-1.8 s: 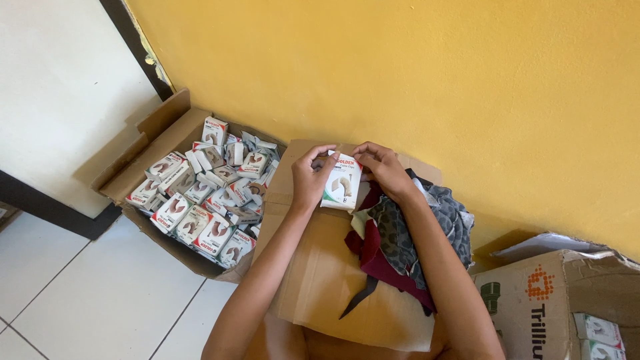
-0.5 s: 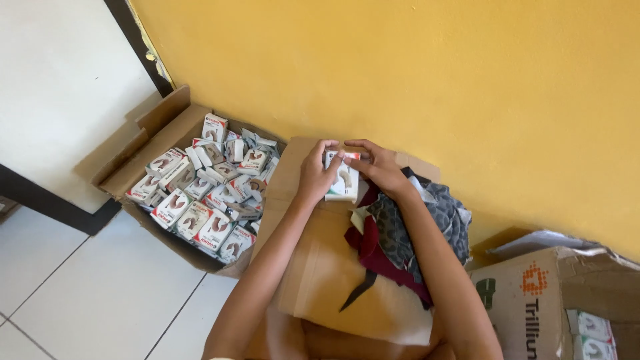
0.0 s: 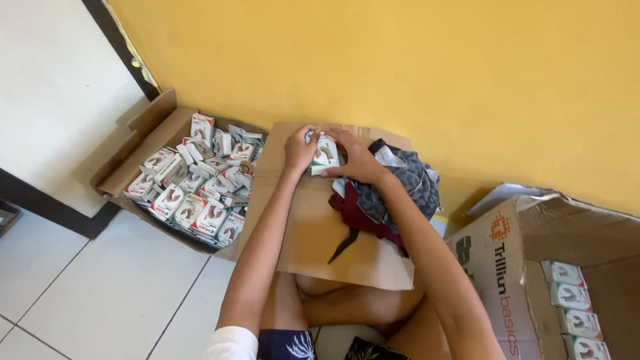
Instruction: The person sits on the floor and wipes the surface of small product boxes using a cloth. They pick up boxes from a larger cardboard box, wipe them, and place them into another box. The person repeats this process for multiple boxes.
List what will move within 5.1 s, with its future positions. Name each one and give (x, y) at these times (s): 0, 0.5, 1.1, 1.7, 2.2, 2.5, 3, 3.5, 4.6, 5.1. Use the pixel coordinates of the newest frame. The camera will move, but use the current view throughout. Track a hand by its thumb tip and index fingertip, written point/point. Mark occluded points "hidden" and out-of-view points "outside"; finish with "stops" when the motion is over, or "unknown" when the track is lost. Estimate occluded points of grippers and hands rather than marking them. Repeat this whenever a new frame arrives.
stack of small white product boxes: (324, 155) (325, 153) (320, 149) (320, 152) (320, 151) (321, 153) (323, 147) (475, 156) outside outside
left hand: (319, 131)/(319, 129) (321, 130)/(321, 129) (313, 130)/(319, 129) (313, 131)/(319, 132) (312, 133)/(315, 132) (311, 133)/(311, 134) (326, 138)/(307, 138) (472, 146)/(462, 133) (627, 345)/(614, 334) outside
right hand: (322, 176)/(323, 130) (315, 174)/(323, 136) (319, 165)/(321, 148) (318, 171)/(324, 166) (322, 170)/(320, 166) (316, 172)/(317, 140) (321, 166)/(322, 133) (463, 170)/(477, 154) outside outside

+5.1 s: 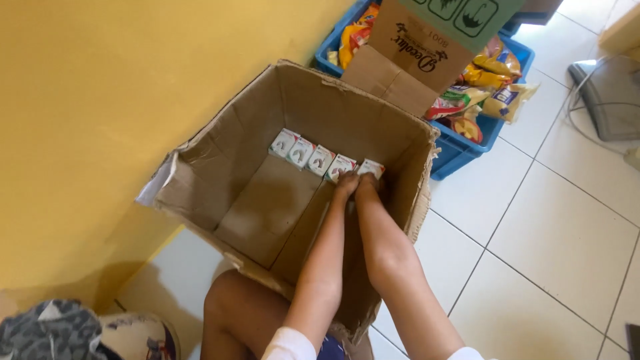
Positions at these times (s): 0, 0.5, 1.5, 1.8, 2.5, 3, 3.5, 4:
stack of small white product boxes: (370, 171) (377, 184) (364, 174) (367, 175) (364, 176) (365, 175) (371, 192) outside
left hand: (357, 174)/(356, 173) (361, 180)/(361, 180) (350, 175)/(346, 177) (352, 171)/(353, 180) (349, 169)/(341, 173) (346, 161)/(349, 173) (349, 158)/(342, 160) (249, 221)/(257, 198)
right hand: (366, 180)/(376, 181) (375, 177)/(384, 175) (373, 173)/(379, 178) (375, 180)/(379, 185) (375, 184)/(372, 190) (374, 186)/(370, 192) (383, 204)/(388, 200) (278, 155)/(272, 140)

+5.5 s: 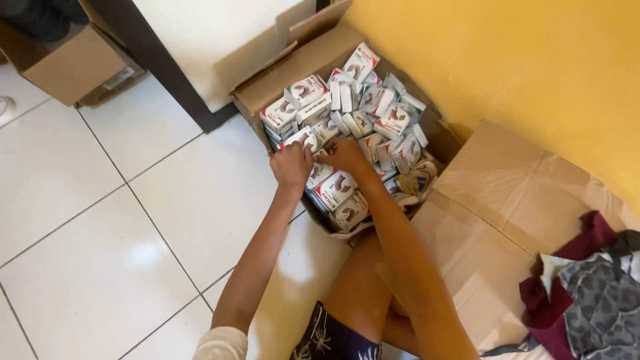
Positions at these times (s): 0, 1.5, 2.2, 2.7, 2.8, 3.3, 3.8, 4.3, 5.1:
stack of small stained white product boxes: (314, 166) (419, 134) (615, 227) (581, 192) (575, 197) (575, 214) stops
grey leopard-print and maroon cloth: (590, 300) (590, 300) (543, 261) (525, 254) (528, 260) (529, 269) (535, 271) (530, 272) (557, 255)
left hand: (310, 149)/(301, 157) (404, 130)/(406, 107) (625, 268)/(600, 192) (590, 228)/(570, 160) (582, 232)/(574, 154) (570, 255)/(572, 182) (566, 251)/(571, 179) (563, 247)/(570, 176) (563, 252)/(575, 180)
right hand: (314, 160)/(325, 153) (424, 113)/(419, 103) outside (560, 225)/(582, 201) (571, 225)/(575, 215) (628, 237)/(639, 234) outside (634, 268)/outside (591, 222)/(616, 201)

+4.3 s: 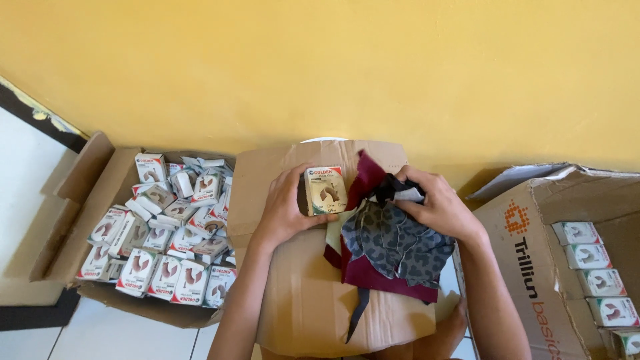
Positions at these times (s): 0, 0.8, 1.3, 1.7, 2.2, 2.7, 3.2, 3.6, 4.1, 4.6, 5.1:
grey leopard-print and maroon cloth: (392, 232) (397, 206) (391, 206) stops
right hand: (394, 201)/(396, 187) (345, 189)/(344, 164) (347, 181)/(341, 147) (342, 193)/(335, 188) (342, 206)/(346, 209) (334, 203)/(335, 190) (346, 161)/(342, 162) (322, 201)/(320, 199) (328, 192)/(326, 190) (320, 213)/(320, 212) (315, 205)/(316, 207)

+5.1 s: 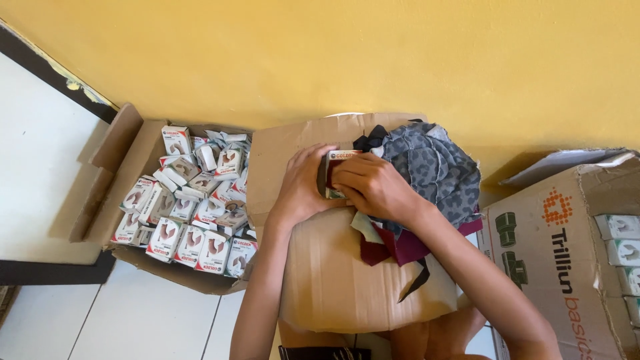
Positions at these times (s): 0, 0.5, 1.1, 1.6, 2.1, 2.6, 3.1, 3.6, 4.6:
right hand: (335, 184)/(336, 186) (336, 188)/(340, 184) (337, 197)/(343, 189) (341, 181)/(345, 175) (337, 189)/(339, 184) (341, 186)/(345, 184) (347, 174)/(350, 171) (346, 177)/(348, 168) (343, 188)/(346, 186)

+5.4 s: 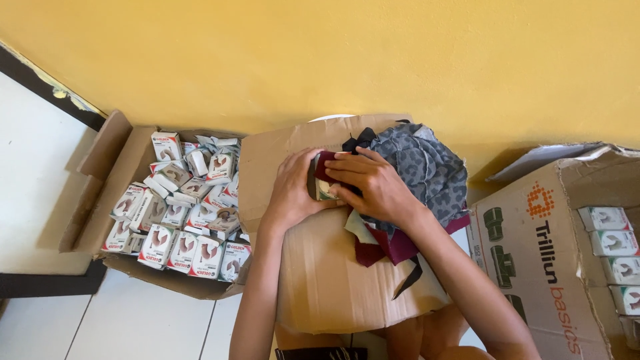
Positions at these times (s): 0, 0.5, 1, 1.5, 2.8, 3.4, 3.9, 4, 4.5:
right hand: (330, 187)/(330, 177) (335, 197)/(338, 196) (338, 185)/(339, 184) (341, 184)/(346, 189) (330, 190)/(326, 172) (333, 203)/(330, 192) (332, 200)/(336, 193) (331, 199)/(335, 192) (332, 186)/(332, 170)

